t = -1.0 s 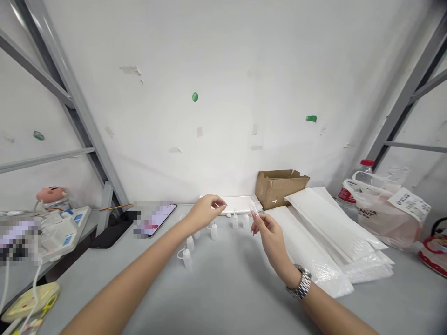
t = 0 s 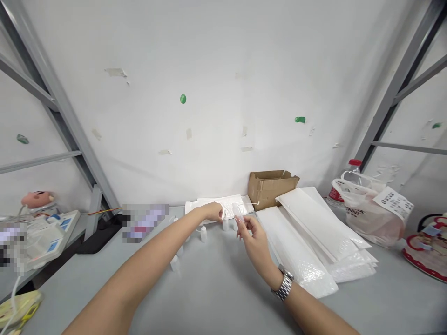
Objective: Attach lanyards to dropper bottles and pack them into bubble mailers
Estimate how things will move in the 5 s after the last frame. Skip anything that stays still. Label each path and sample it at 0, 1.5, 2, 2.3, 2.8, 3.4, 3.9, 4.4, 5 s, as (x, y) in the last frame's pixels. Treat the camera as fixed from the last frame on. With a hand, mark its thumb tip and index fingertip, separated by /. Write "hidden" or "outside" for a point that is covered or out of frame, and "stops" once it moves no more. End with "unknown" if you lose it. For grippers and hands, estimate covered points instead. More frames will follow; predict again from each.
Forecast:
small translucent dropper bottle: (238, 215) (218, 238) (217, 238) (214, 239) (215, 243) (219, 238) (215, 241) (213, 247) (213, 242)
small white dropper cap: (221, 218) (188, 218) (194, 226) (200, 236) (202, 237) (193, 229) (193, 232) (202, 238) (203, 237)
left hand: (223, 220)/(223, 217) (183, 216)/(188, 212) (194, 229)/(197, 218) (202, 240)/(205, 231) (202, 239)/(203, 231) (193, 230)/(196, 226) (194, 233)/(197, 230) (202, 239)/(205, 236) (203, 237)/(206, 234)
right hand: (239, 219)/(237, 224) (217, 245)/(218, 251) (218, 246)/(217, 243) (218, 248)/(218, 242) (220, 250)/(215, 241) (221, 246)/(217, 241) (216, 247)/(215, 244) (216, 255)/(215, 249) (217, 238)/(213, 249)

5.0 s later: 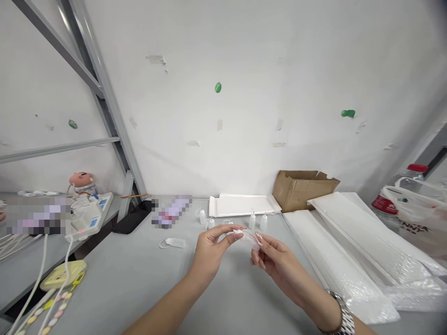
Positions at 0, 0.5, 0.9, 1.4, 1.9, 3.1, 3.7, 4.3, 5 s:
small translucent dropper bottle: (252, 240) (254, 244) (251, 242) (247, 239) (251, 241) (269, 226) (252, 244) (249, 247) (249, 246)
thin white lanyard: hidden hidden hidden hidden hidden (252, 232) (233, 232) stops
small white dropper cap: (238, 233) (241, 235) (240, 233) (235, 230) (239, 232) (258, 218) (241, 236) (238, 241) (238, 240)
left hand: (241, 232)/(242, 230) (243, 235)/(245, 232) (241, 232)/(242, 229) (236, 229)/(239, 227) (240, 232)/(241, 230) (232, 224)/(253, 232) (232, 230)/(237, 224) stops
right hand: (258, 235)/(251, 248) (259, 231)/(252, 258) (254, 242)/(249, 248) (249, 244)/(244, 242) (250, 244)/(248, 248) (269, 232)/(270, 224) (260, 250)/(253, 240) (258, 256)/(249, 245) (257, 254)/(250, 244)

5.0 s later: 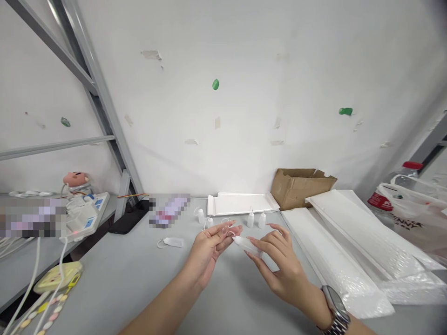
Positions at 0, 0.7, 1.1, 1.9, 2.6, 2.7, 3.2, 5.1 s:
small translucent dropper bottle: (247, 245) (247, 245) (251, 241) (260, 229) (311, 191) (295, 204) (270, 222) (257, 243)
thin white lanyard: (230, 231) (232, 231) (232, 227) (252, 221) (316, 184) (297, 191) hidden hidden
small white dropper cap: (237, 239) (237, 241) (239, 236) (255, 218) (311, 184) (291, 192) (267, 210) (260, 235)
white bubble mailer: (242, 203) (242, 203) (242, 203) (250, 202) (265, 199) (287, 252) (270, 272) (243, 292)
left hand: (229, 227)/(234, 223) (233, 227)/(238, 225) (232, 223)/(243, 227) (230, 218)/(235, 200) (224, 199)/(240, 194) (238, 236)/(255, 232) (237, 227)/(236, 210) (235, 238)/(238, 259)
right hand: (256, 253)/(248, 243) (255, 252)/(248, 243) (257, 248)/(252, 239) (262, 236)/(258, 229) (311, 197)/(297, 200) (300, 203)/(287, 216) (272, 229)/(263, 234) (256, 241)/(255, 234)

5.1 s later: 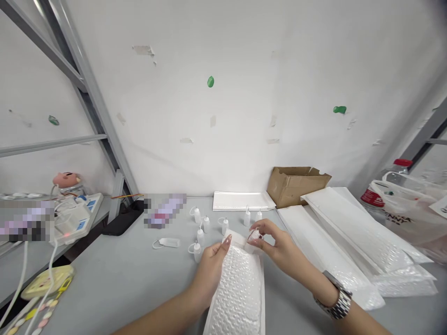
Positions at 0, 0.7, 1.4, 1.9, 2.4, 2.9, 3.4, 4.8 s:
white bubble mailer: (239, 290) (243, 288) (249, 291) (245, 294) (245, 293) (245, 292) (242, 292) (267, 300)
small translucent dropper bottle: (258, 217) (259, 218) (257, 225) (243, 245) hidden hidden hidden hidden
small translucent dropper bottle: (247, 219) (247, 219) (247, 219) (247, 219) (247, 219) (250, 227) (241, 247) hidden
left hand: (231, 237)/(234, 257) (231, 237)/(239, 247) (236, 242)/(245, 253) (236, 241)/(247, 250) unknown
right hand: (252, 239)/(251, 232) (257, 228)/(252, 222) (269, 210)/(265, 217) (244, 233)/(246, 242) (252, 214)/(254, 208) (252, 212)/(253, 221) (239, 235)/(241, 236) (272, 310)/(274, 309)

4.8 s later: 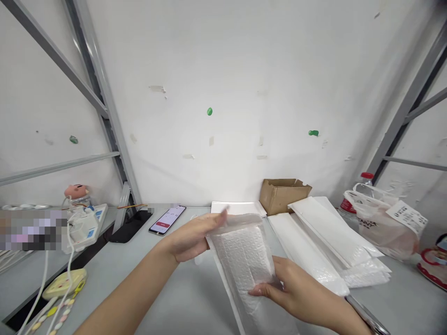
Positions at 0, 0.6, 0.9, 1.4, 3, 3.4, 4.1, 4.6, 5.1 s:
white bubble mailer: (248, 272) (274, 266) (326, 247) (301, 245) (277, 235) stops
white bubble mailer: (237, 207) (237, 207) (237, 207) (237, 207) (249, 270) (244, 275) (232, 272) (226, 276) (227, 278)
small translucent dropper bottle: (221, 233) (221, 233) (221, 233) (221, 233) (221, 233) (221, 233) (243, 219) (246, 227) hidden
left hand: (226, 205)/(247, 222) (246, 249)/(255, 234) (244, 254)/(248, 240) (239, 259)/(244, 247) (218, 227)/(243, 256) (243, 281)/(246, 275) (237, 255)/(233, 255) (231, 240)/(231, 251) (229, 239)/(230, 255)
right hand: (255, 288)/(257, 288) (288, 279)/(291, 290) (375, 270)/(351, 266) (293, 239)/(302, 243) (284, 247)/(267, 239) (253, 234)/(244, 225) (253, 212)/(249, 213) (247, 215)/(246, 222) (233, 230)/(246, 242)

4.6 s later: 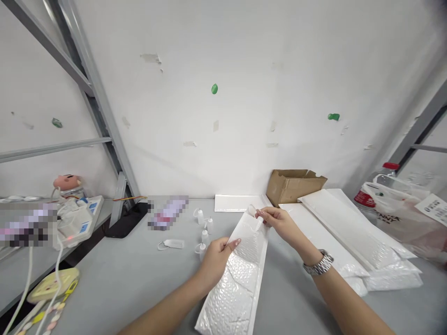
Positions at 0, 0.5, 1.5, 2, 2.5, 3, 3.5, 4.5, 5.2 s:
white bubble mailer: (237, 277) (238, 280) (249, 279) (245, 278) (242, 280) (240, 284) (235, 279) (229, 248) (235, 270)
small translucent dropper bottle: (203, 251) (203, 251) (233, 212) (258, 214) hidden hidden hidden hidden hidden
small translucent dropper bottle: (205, 237) (205, 237) (205, 237) (205, 237) (205, 237) (205, 237) (238, 208) hidden hidden
left hand: (242, 238)/(241, 249) (240, 237)/(240, 254) (244, 248)/(245, 257) (242, 242)/(243, 257) (238, 239)/(243, 253) (240, 245)/(239, 251) (235, 235)/(239, 248) (218, 221)/(226, 223) (195, 205)/(223, 206)
right hand: (259, 210)/(256, 217) (243, 226)/(258, 239) (230, 208)/(231, 215) (259, 200)/(262, 210) (245, 214)/(255, 228) (211, 226)/(209, 219) (242, 199)/(241, 203) (259, 215)/(257, 207) (255, 295)/(251, 291)

